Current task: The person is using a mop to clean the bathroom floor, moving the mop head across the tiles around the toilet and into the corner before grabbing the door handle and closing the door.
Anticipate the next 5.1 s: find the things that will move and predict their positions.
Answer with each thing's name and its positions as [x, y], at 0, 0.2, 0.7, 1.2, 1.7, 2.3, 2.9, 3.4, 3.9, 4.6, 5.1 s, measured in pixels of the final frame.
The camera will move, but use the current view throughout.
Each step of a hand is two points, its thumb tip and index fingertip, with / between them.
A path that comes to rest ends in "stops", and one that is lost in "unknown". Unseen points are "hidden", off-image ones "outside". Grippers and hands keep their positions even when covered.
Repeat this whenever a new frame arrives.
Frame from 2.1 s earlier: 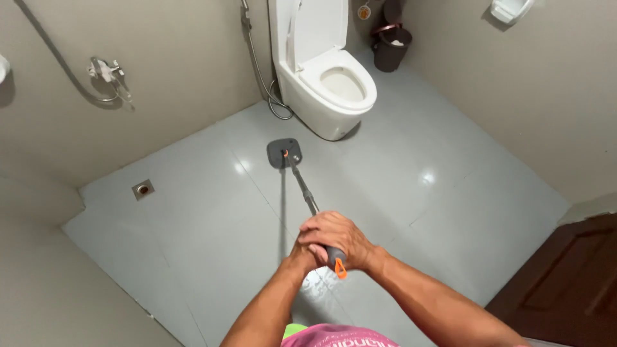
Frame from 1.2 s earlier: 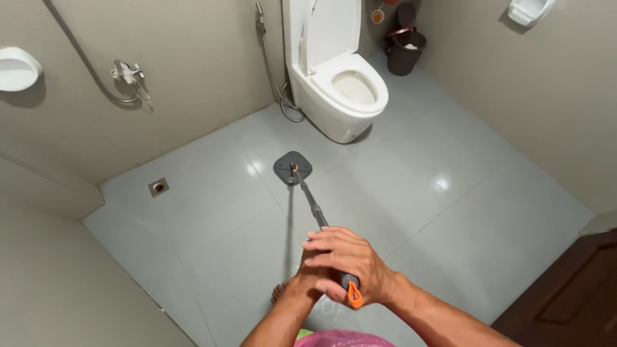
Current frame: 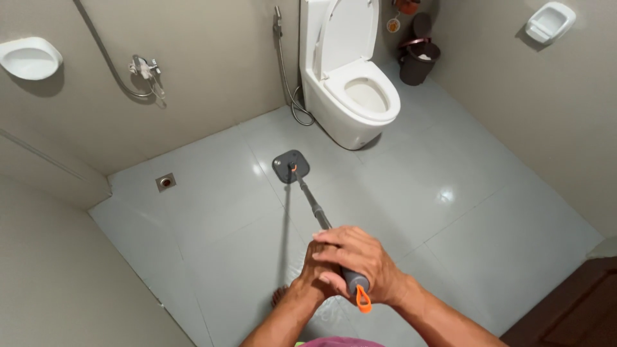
grey flat mop with orange loop: [309, 197] [311, 200] [293, 143] [298, 142] [311, 176] [306, 195] [285, 141] [287, 186] [281, 170] [274, 154] [279, 194]
left hand: [356, 263]/[351, 245] [357, 268]/[352, 248] [327, 212]/[323, 193] [325, 206]/[322, 192] [353, 228]/[349, 205] [355, 247]/[348, 225] [317, 200]/[314, 185] [341, 241]/[336, 223] [334, 227]/[330, 210] [312, 203]/[306, 192] [329, 241]/[325, 230]
right hand: [324, 273]/[321, 253] [326, 273]/[319, 259] [305, 201]/[296, 189] [305, 202]/[299, 191] [323, 241]/[315, 221] [328, 253]/[321, 243] [298, 194]/[290, 182] [312, 250]/[301, 229] [305, 223]/[299, 212] [283, 208]/[278, 194] [297, 275]/[291, 247]

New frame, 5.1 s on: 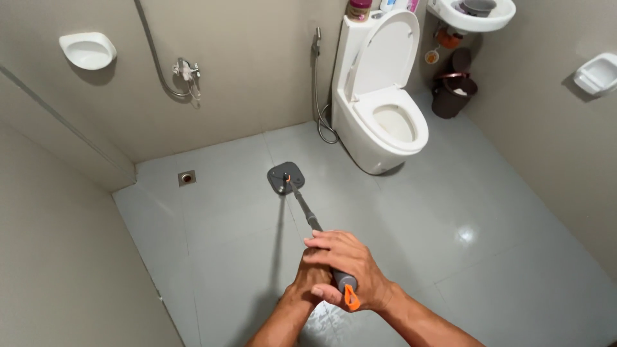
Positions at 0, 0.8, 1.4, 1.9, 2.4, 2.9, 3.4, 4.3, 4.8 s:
grey flat mop with orange loop: [303, 204] [291, 159] [303, 192] [293, 168] [292, 156] [297, 225] [282, 193] [269, 184] [258, 223]
left hand: [345, 260]/[342, 248] [321, 217]/[317, 203] [352, 244]/[348, 230] [334, 222]/[330, 211] [328, 213]/[323, 195] [348, 269]/[342, 251] [328, 248]/[325, 237] [307, 244]/[303, 222] [309, 283]/[306, 267]
right hand: [313, 289]/[310, 259] [300, 213]/[293, 202] [329, 262]/[311, 240] [316, 230]/[301, 206] [318, 208]/[304, 185] [330, 313]/[309, 275] [314, 261]/[296, 240] [292, 250]/[272, 227] [281, 309]/[263, 282]

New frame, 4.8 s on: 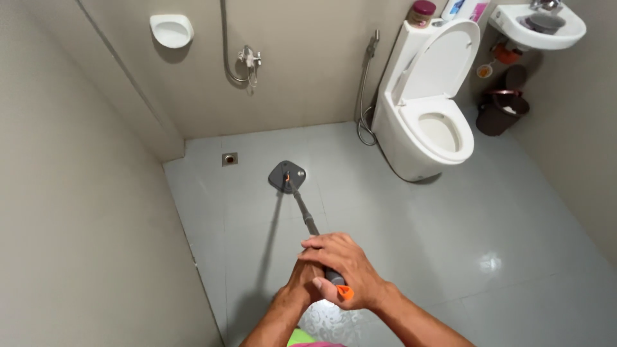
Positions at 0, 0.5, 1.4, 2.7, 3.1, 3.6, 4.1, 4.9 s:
grey flat mop with orange loop: [302, 205] [289, 176] [307, 208] [294, 170] [285, 199] [277, 183] [281, 168] [283, 208]
left hand: [343, 270]/[340, 255] [320, 252]/[319, 237] [357, 264]/[352, 248] [326, 233]/[323, 215] [335, 249]/[329, 236] [320, 232]/[318, 225] [312, 227]/[313, 216] [343, 252]/[335, 242]
right hand: [320, 285]/[305, 258] [308, 260]/[291, 236] [332, 286]/[315, 254] [316, 233]/[299, 209] [313, 277]/[293, 243] [303, 257]/[287, 231] [308, 237]/[289, 213] [325, 272]/[302, 244]

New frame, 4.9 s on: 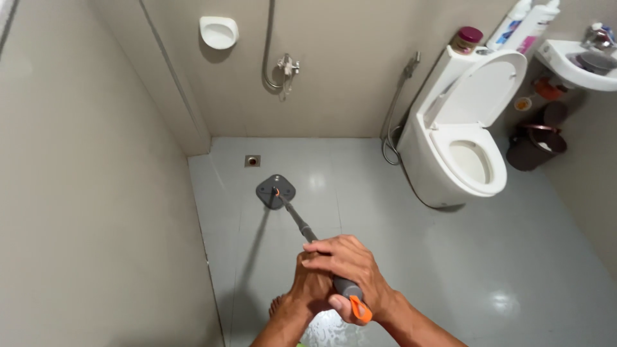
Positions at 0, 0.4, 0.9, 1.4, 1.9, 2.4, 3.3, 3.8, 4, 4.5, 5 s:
grey flat mop with orange loop: [296, 217] [290, 175] [286, 168] [297, 220] [296, 177] [296, 176] [295, 213] [276, 164] [276, 163] [283, 209] [274, 208]
left hand: [353, 272]/[345, 260] [327, 236]/[325, 226] [321, 226]/[319, 213] [342, 278]/[338, 263] [328, 233]/[325, 224] [325, 238]/[322, 221] [346, 257]/[337, 248] [314, 229]/[314, 207] [314, 225]/[312, 202] [334, 254]/[326, 238] [333, 257]/[326, 242]
right hand: [332, 297]/[311, 260] [314, 245]/[300, 220] [312, 235]/[293, 212] [312, 313]/[296, 279] [318, 245]/[299, 223] [317, 240]/[299, 219] [331, 284]/[308, 260] [309, 228]/[289, 205] [309, 223]/[289, 200] [321, 275]/[295, 244] [316, 286]/[293, 258]

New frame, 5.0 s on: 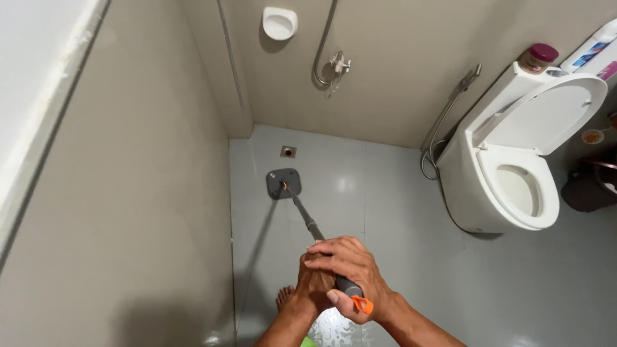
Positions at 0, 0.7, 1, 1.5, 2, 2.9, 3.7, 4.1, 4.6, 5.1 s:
grey flat mop with orange loop: [303, 211] [292, 146] [296, 149] [302, 201] [284, 176] [281, 145] [293, 222] [277, 179] [275, 181] [280, 263]
left hand: [352, 271]/[347, 255] [316, 210]/[319, 192] [324, 209]/[323, 193] [349, 252]/[342, 241] [321, 230]/[317, 225] [313, 199]/[309, 187] [348, 275]/[342, 263] [312, 244]/[312, 228] [303, 250]/[303, 230] [333, 315]/[328, 301]
right hand: [331, 297]/[314, 264] [312, 205]/[298, 182] [311, 206]/[298, 187] [325, 275]/[307, 245] [304, 241]/[287, 220] [299, 203]/[283, 184] [329, 307]/[307, 281] [301, 247]/[283, 219] [297, 253]/[279, 229] outside/[294, 325]

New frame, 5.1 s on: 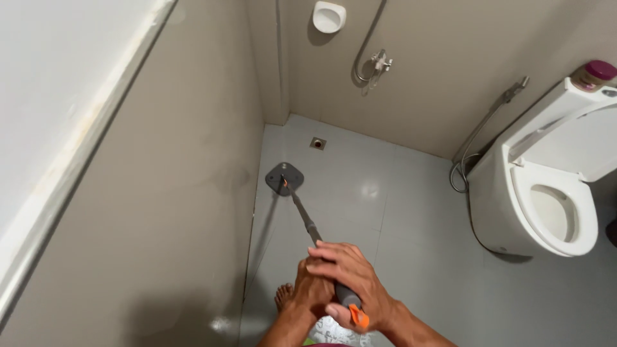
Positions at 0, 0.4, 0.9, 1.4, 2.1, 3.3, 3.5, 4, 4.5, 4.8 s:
grey flat mop with orange loop: [304, 214] [304, 200] [295, 122] [301, 134] [304, 221] [301, 155] [307, 198] [313, 256] [281, 211] [276, 174]
left hand: [348, 278]/[344, 264] [347, 260]/[342, 252] [322, 183]/[321, 172] [328, 198]/[327, 187] [349, 267]/[346, 254] [326, 202]/[330, 205] [345, 252]/[343, 248] [354, 303]/[348, 300] [324, 271]/[317, 264] [309, 237]/[306, 220]
right hand: [327, 306]/[312, 267] [328, 278]/[311, 250] [313, 176]/[301, 154] [321, 195]/[305, 172] [326, 308]/[311, 275] [316, 226]/[304, 202] [332, 277]/[316, 251] outside/[314, 322] [288, 279]/[280, 275] [279, 234]/[269, 225]

